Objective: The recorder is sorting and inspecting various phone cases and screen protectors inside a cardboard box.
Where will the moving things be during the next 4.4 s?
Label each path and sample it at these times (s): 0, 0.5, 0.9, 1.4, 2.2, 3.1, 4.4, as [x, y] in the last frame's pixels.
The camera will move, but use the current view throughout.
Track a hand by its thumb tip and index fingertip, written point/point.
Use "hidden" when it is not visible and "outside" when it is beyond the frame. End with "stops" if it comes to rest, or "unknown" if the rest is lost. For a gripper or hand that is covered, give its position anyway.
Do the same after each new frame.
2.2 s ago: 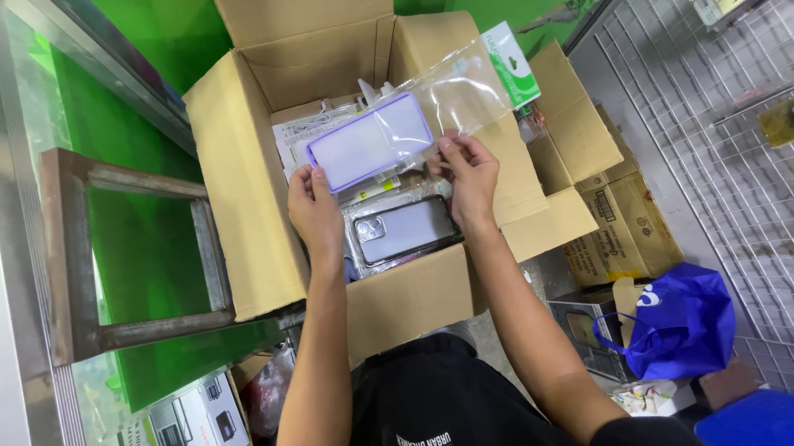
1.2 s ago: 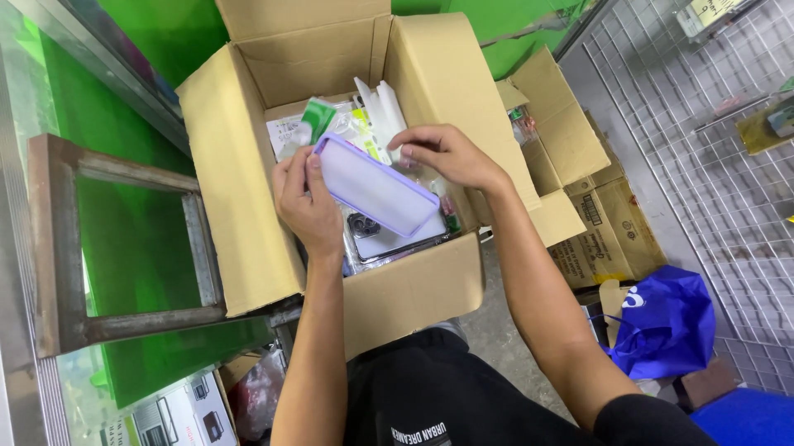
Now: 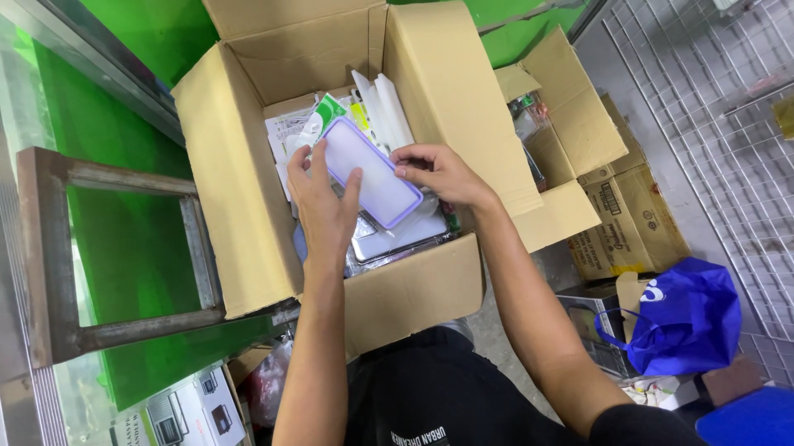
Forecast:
purple phone case: [368, 172] [372, 166] [381, 137] [427, 82] [457, 64] [411, 92] [345, 107]
clear plastic sleeve with green header: [360, 162] [363, 153] [374, 122] [421, 68] [454, 60] [409, 81] [424, 64]
white phone case insert sheet: [368, 172] [372, 165] [376, 137] [381, 77] [403, 76] hidden hidden
left hand: [355, 172]/[322, 141] [374, 170]/[361, 163] [409, 189]/[374, 137] [371, 141]/[365, 135] [399, 122]/[393, 127] [369, 130]/[371, 130] [333, 131]/[327, 132]
right hand: [398, 175]/[391, 164] [405, 186]/[392, 165] [403, 172]/[400, 144] [446, 120]/[447, 93] [475, 97]/[477, 78] [438, 120]/[434, 96] [443, 103]/[446, 83]

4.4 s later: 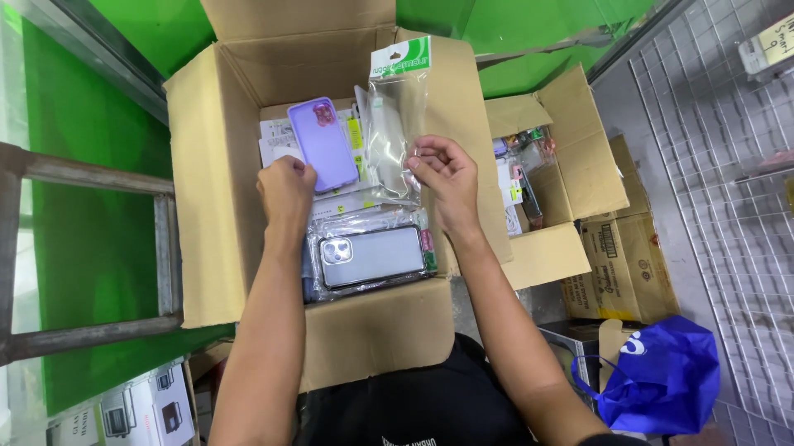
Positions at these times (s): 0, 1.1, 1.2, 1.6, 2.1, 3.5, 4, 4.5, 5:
purple phone case: [323, 144] [319, 147] [319, 147] [319, 147] [319, 147] [323, 154] [285, 127] [354, 148] [343, 147]
clear plastic sleeve with green header: [398, 121] [376, 141] [377, 136] [373, 143] [373, 144] [375, 152] [357, 129] [378, 140] [377, 149]
left hand: [307, 166]/[301, 167] [336, 174]/[342, 174] [331, 165]/[344, 171] [353, 186]/[347, 179] [351, 193]/[348, 178] [338, 189]/[333, 181] [305, 164]/[297, 155] [373, 200]/[366, 191] [373, 206]/[369, 189]
right hand: [413, 163]/[420, 142] [388, 190]/[394, 150] [395, 180]/[400, 150] [393, 183]/[398, 157] [398, 176]/[407, 160] [400, 174]/[402, 154] [392, 175]/[392, 156] [401, 165]/[395, 155] [394, 170]/[396, 162]

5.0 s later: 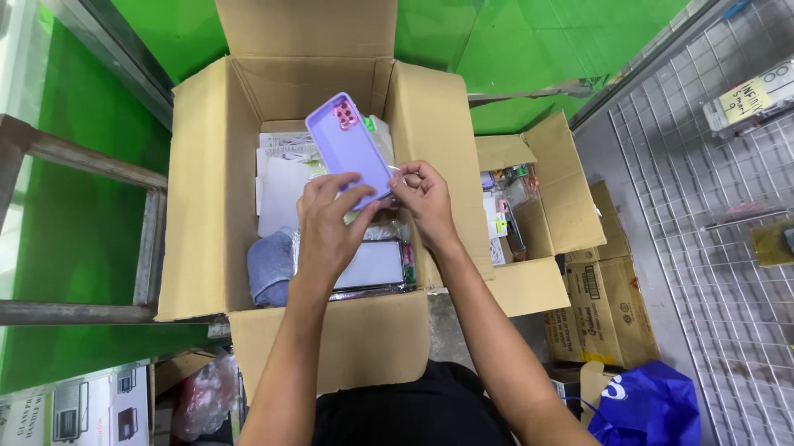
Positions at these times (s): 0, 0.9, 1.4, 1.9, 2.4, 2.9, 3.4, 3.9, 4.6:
purple phone case: [350, 151] [364, 150] [357, 167] [337, 205] [323, 215] [336, 248] [342, 262] stops
clear plastic sleeve with green header: [380, 159] [324, 139] [321, 154] [334, 182] [326, 215] [333, 238] [338, 249] [339, 248] [339, 261]
left hand: [373, 208]/[370, 192] [331, 202]/[326, 182] [328, 209]/[323, 191] [286, 223]/[294, 209] [261, 206]/[266, 206] [282, 246]/[271, 228] [293, 245]/[282, 244] [288, 246]/[290, 238] [331, 257]/[326, 221]
right hand: [394, 180]/[397, 173] [365, 213]/[359, 183] [347, 221]/[350, 193] [381, 184]/[382, 156] [369, 216]/[378, 183] [377, 239]/[380, 192] [377, 242]/[369, 240] [365, 227]/[364, 226] [374, 236]/[362, 231]

